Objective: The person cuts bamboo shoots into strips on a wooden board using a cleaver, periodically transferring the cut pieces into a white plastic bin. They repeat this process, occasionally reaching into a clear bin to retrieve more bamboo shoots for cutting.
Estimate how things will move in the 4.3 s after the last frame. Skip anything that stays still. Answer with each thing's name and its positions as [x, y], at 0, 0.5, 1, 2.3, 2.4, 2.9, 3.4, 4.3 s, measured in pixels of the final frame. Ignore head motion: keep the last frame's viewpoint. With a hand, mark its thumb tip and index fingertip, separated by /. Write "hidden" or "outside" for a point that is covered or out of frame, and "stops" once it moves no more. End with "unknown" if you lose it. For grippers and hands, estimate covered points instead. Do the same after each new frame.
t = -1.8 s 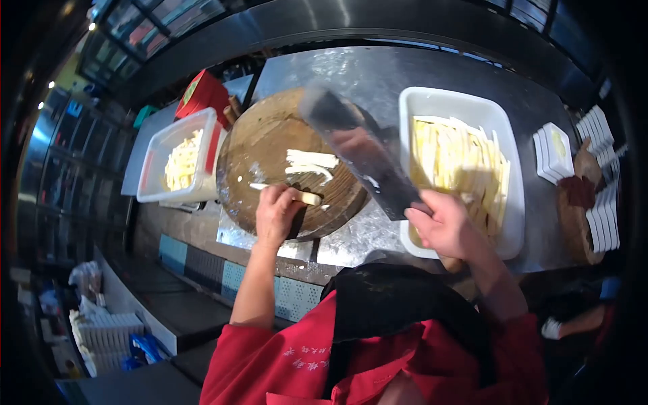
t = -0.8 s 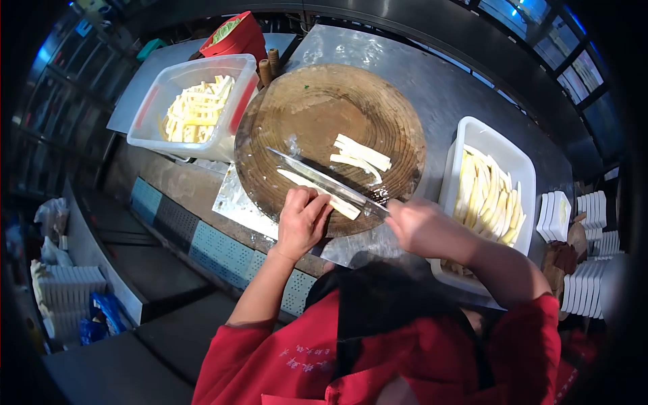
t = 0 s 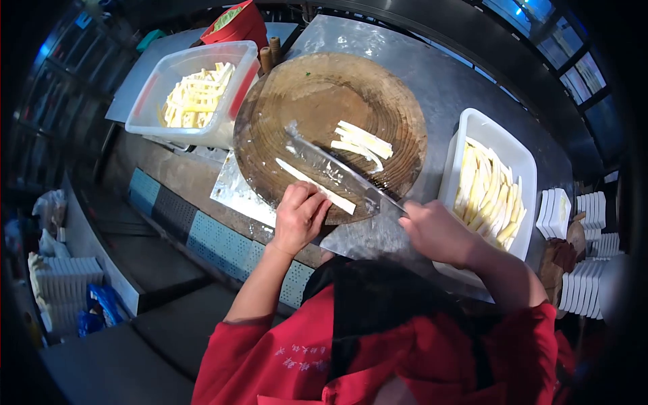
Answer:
steel cleaver: [349, 176] [322, 186] [509, 211] [431, 169] [401, 171] [366, 185] [355, 180] [367, 174]
peeled bamboo shoot: [316, 187] [315, 191] [373, 129] hidden hidden hidden hidden hidden
peeled bamboo shoot: hidden hidden hidden [344, 179] [341, 184] [333, 183] [333, 192] [339, 184]
bunch of bamboo shoot strips: [362, 144] [362, 144] [379, 132] [359, 129] stops
left hand: [327, 203]/[324, 197] [327, 202]/[326, 196] [372, 141]/[368, 139] [353, 195]/[364, 181] [351, 201]/[359, 187] [349, 200]/[349, 188] [343, 212]/[341, 202] [356, 194]/[355, 181]
right hand: [402, 222]/[411, 219] [379, 231]/[388, 226] [503, 271]/[502, 275] [461, 230]/[467, 237] [445, 222]/[452, 227] [430, 226]/[438, 221] [418, 223]/[425, 217] [429, 216]/[438, 211]

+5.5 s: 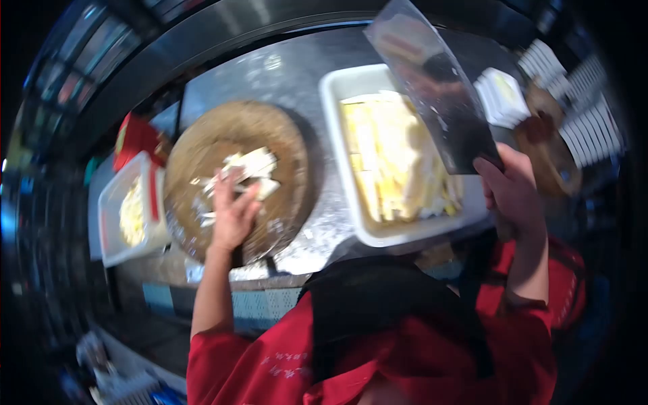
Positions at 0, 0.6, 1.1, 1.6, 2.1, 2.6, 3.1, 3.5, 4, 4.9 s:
steel cleaver: [440, 96] [534, 162] [506, 149] [264, 191] [247, 214] [230, 213] [215, 227] [244, 229] [273, 148] [446, 182]
peeled bamboo shoot: hidden [409, 139] [334, 136] [233, 226] [227, 224] [227, 231] [229, 236] [229, 241] [235, 227] hidden
bunch of bamboo shoot strips: [248, 165] [248, 165] [248, 165] [248, 165] [248, 165] [248, 165] [248, 165] [248, 165] [248, 165] [254, 154]
left hand: [255, 205]/[258, 188] [418, 161]/[408, 151] [331, 131]/[340, 118] [239, 234]/[236, 222] [239, 230]/[229, 227] [239, 236]/[230, 231] [241, 242]/[232, 238] [240, 244]/[232, 242] [248, 232]/[235, 223] [260, 158]/[253, 134]
right hand: [477, 163]/[481, 171] [527, 238]/[523, 240] [502, 215]/[500, 218] [329, 215]/[339, 210] [304, 211]/[310, 201] [291, 214]/[297, 202] [263, 220]/[271, 211] [297, 229]/[307, 219] [333, 181]/[344, 179] [433, 235]/[430, 237]

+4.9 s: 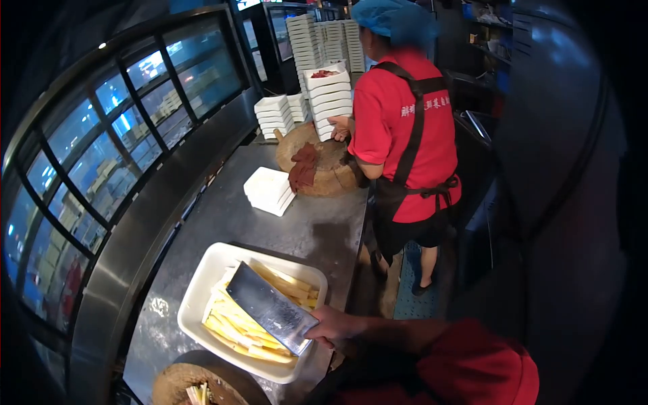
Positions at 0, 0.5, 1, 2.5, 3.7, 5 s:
steel cleaver: [273, 309] [279, 303] [275, 304] [285, 304] [287, 303] [298, 260]
left hand: [204, 395]/[186, 386] [209, 402]/[192, 389] outside [224, 347]/[217, 344] [229, 345]/[218, 340] [246, 336]/[245, 324]
right hand: [305, 336]/[309, 337] [309, 330]/[314, 331] [307, 329]/[308, 330] [311, 329]/[315, 332] [308, 330]/[308, 329] [316, 293]/[319, 295]

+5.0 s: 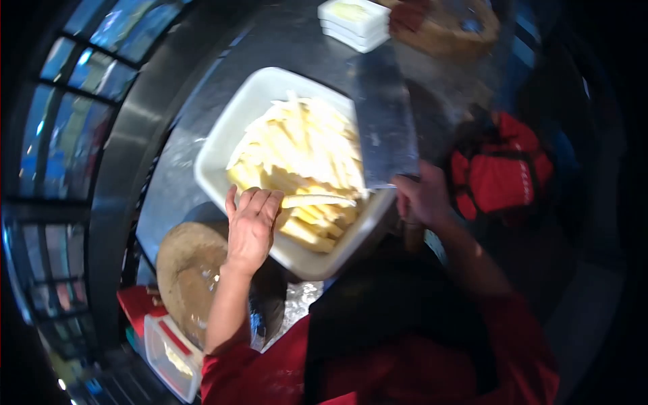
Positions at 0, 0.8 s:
steel cleaver: [387, 122] [232, 317]
peeled bamboo shoot: [307, 201] [223, 309]
left hand: [276, 210]/[280, 193] [234, 328]/[221, 325]
right hand: [395, 178]/[397, 183] [268, 320]/[274, 311]

